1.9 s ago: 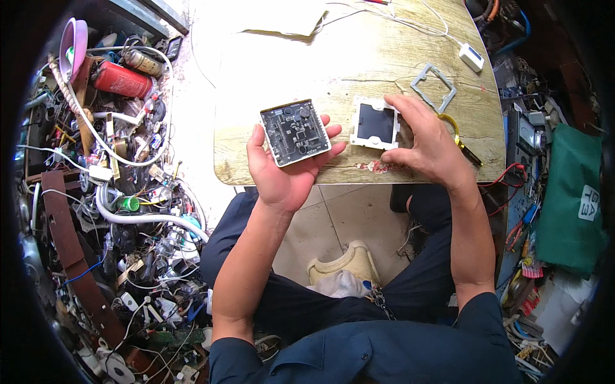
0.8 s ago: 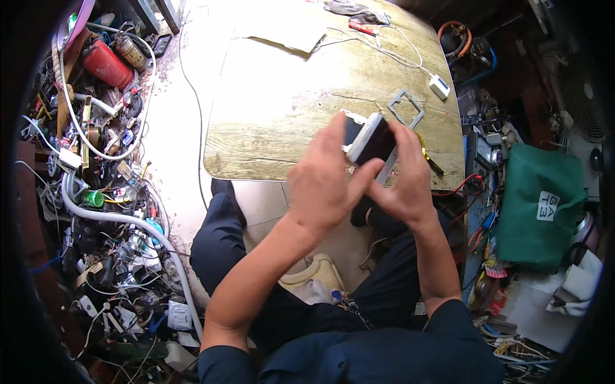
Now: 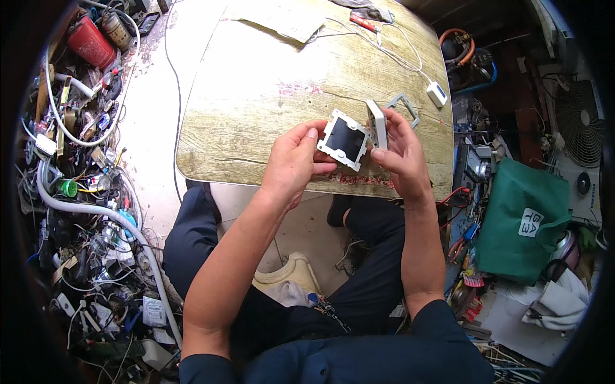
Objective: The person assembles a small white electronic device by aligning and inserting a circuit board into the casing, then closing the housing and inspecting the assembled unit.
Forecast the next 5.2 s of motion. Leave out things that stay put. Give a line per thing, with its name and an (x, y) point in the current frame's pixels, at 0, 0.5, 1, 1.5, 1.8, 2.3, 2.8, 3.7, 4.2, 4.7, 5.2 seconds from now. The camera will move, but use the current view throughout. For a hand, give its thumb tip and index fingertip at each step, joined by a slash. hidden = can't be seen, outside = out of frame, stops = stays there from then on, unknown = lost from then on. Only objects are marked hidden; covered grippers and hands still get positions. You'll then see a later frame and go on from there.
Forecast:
white display panel with circuit board: (377, 126) (400, 143) (388, 149) (373, 148) (370, 149) (376, 149) (387, 144) (378, 146) (377, 148) (395, 147) (404, 150)
white back housing: (344, 140) (352, 147) (348, 149) (350, 147) (352, 146) (356, 147) (362, 146) (353, 146) (354, 147) (372, 148) (382, 153)
left hand: (316, 131)/(329, 127) (325, 131)/(343, 123) (319, 127)/(351, 126) (333, 127)/(358, 120) (340, 130)/(364, 124) (350, 135)/(368, 124) (360, 135)/(365, 129) (340, 130)/(363, 130) (350, 136)/(364, 135) (370, 162)/(358, 123) (382, 175)/(372, 128)
right hand: (375, 151)/(380, 111) (408, 166)/(393, 123) (389, 185)/(391, 121) (365, 192)/(386, 125) (364, 195)/(383, 129) (369, 198)/(385, 127) (375, 193)/(392, 122) (371, 194)/(383, 126) (367, 195)/(384, 123) (383, 197)/(398, 122) (406, 196)/(408, 122)

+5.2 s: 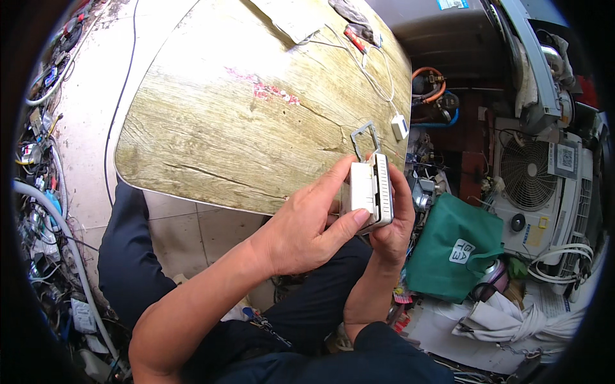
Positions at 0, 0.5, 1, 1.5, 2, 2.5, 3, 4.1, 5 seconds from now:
white display panel with circuit board: (382, 190) (388, 191) (386, 192) (385, 192) (370, 197) (360, 197) (352, 189) (307, 192) (294, 186)
white back housing: (361, 190) (365, 192) (362, 194) (359, 194) (350, 195) (343, 194) (336, 183) hidden hidden
left hand: (362, 215)/(351, 159) (365, 219)/(358, 157) (363, 220)/(361, 162) (367, 217)/(357, 163) (360, 196)/(333, 179) (354, 191)/(312, 186) (344, 183)/(335, 175) (292, 151)/(312, 165) (287, 147)/(298, 163)
right hand: (383, 239)/(386, 160) (388, 240)/(390, 161) (385, 240)/(388, 162) (385, 237)/(383, 162) (393, 209)/(360, 156) (388, 196)/(346, 158) (356, 209)/(357, 154) (340, 170)/(312, 159) (324, 165)/(298, 172)

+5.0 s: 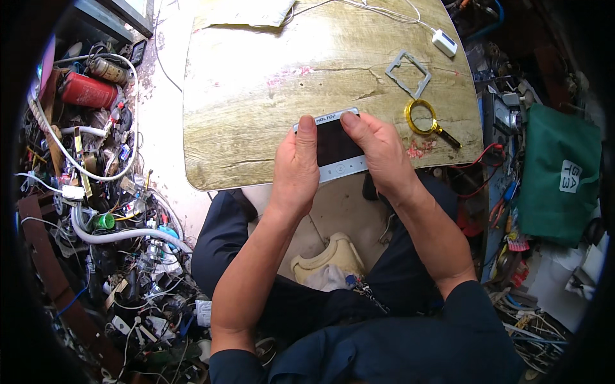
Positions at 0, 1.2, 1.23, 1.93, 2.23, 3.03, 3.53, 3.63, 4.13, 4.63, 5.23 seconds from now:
white display panel with circuit board: (332, 145) (333, 138) (331, 135) (285, 148) (298, 139) (323, 131) (326, 138) (325, 138) (331, 138) stops
white back housing: hidden hidden hidden (307, 145) (319, 140) (332, 144) (335, 152) (335, 152) (334, 144) (333, 140) (331, 137)
left hand: (302, 114)/(335, 123) (289, 106)/(330, 114) (285, 106)/(326, 112) (285, 135)/(313, 125) (278, 124)/(319, 118) (307, 130)/(316, 115) (328, 140)/(318, 129) (325, 140)/(317, 129) (336, 139)/(327, 120) (325, 124)/(335, 121) (334, 143)/(330, 125)
right hand: (348, 115)/(333, 131) (347, 111)/(329, 124) (344, 118)/(328, 120) (297, 187)/(326, 107) (302, 181)/(332, 105) (348, 125)/(332, 110) (351, 125)/(335, 118) (351, 125)/(335, 118) (353, 120)/(335, 112) (349, 114)/(330, 116) (347, 126)/(329, 118)

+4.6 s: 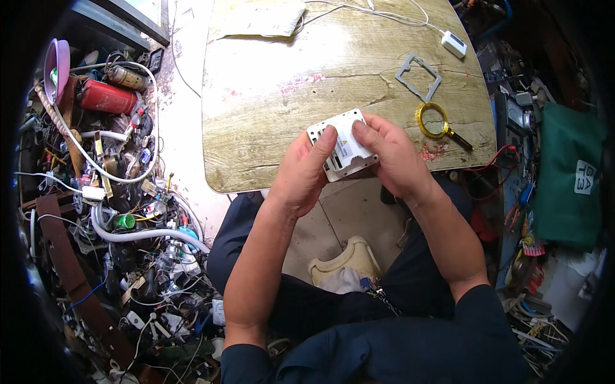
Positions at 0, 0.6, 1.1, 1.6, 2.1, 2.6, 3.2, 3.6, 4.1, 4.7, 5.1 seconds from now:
white display panel with circuit board: (342, 144) (341, 141) (343, 128) (344, 125) (340, 127) stops
left hand: (335, 131)/(346, 127) (344, 148)/(342, 131) (332, 148)/(349, 123) (339, 149)/(308, 109) (310, 129)/(325, 118) (309, 129)/(325, 118) stops
right hand: (358, 120)/(341, 123) (356, 132)/(340, 125) (372, 120)/(348, 111) (375, 110)/(355, 93) (343, 150)/(355, 91) (346, 151)/(358, 90) (345, 152)/(356, 89) stops

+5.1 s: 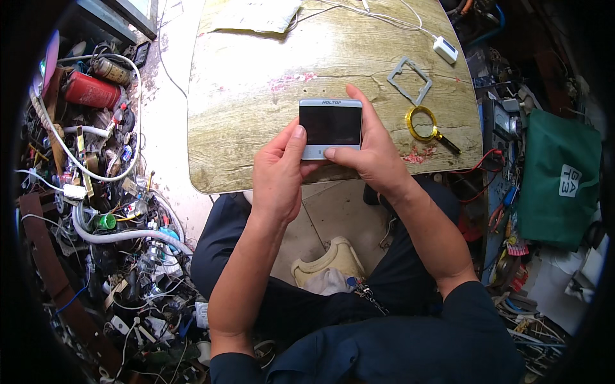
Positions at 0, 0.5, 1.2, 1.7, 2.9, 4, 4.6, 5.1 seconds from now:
white display panel with circuit board: (330, 129) (332, 130) (316, 142) (290, 138) (339, 103) (335, 106) (334, 105) (340, 101)
gold magnifying glass with black handle: (430, 130) (430, 130) (430, 130) (429, 128) (451, 130) stops
left hand: (295, 128)/(311, 117) (300, 127)/(314, 114) (285, 121)/(313, 119) (294, 130)/(288, 113) (287, 81)/(331, 78) (284, 83)/(332, 80) (274, 81)/(325, 74) (295, 83)/(336, 78)
right hand: (332, 152)/(346, 93) (333, 152)/(350, 91) (366, 146)/(370, 105) (444, 143)/(447, 131) (346, 124)/(355, 81) (340, 128)/(347, 85) (343, 128)/(348, 83) (365, 106)/(358, 77)

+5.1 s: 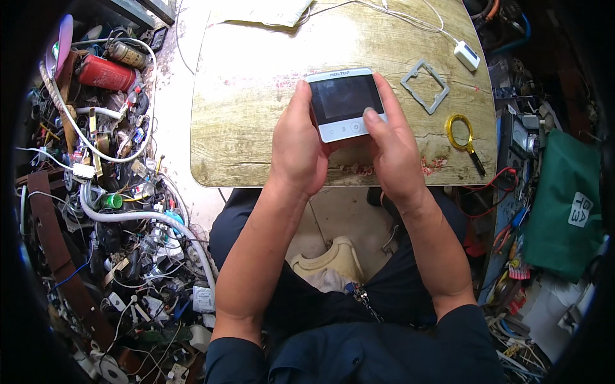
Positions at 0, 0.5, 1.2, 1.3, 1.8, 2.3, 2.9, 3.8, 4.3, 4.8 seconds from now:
white display panel with circuit board: (346, 104) (353, 105) (355, 107) (355, 107) (360, 99) (366, 111) (370, 117) (371, 115) (364, 99) (366, 99)
white back housing: hidden (355, 129) (357, 126) (357, 126) (364, 124) (369, 122) (372, 123) (373, 123) (367, 127) (369, 126)
left hand: (298, 82)/(344, 79) (305, 86)/(347, 93) (306, 88)/(353, 101) (307, 88)/(354, 102) (314, 94)/(360, 109) (325, 100)/(370, 129) (330, 103)/(371, 128) (326, 101)/(370, 132) (313, 92)/(373, 122) (314, 91)/(370, 120)
right hand: (371, 112)/(368, 78) (407, 93)/(369, 75) (415, 100)/(370, 80) (415, 101)/(370, 80) (413, 97)/(366, 91) (405, 94)/(374, 109) (409, 95)/(374, 108) (409, 97)/(375, 108) (408, 106)/(374, 97) (410, 104)/(373, 93)

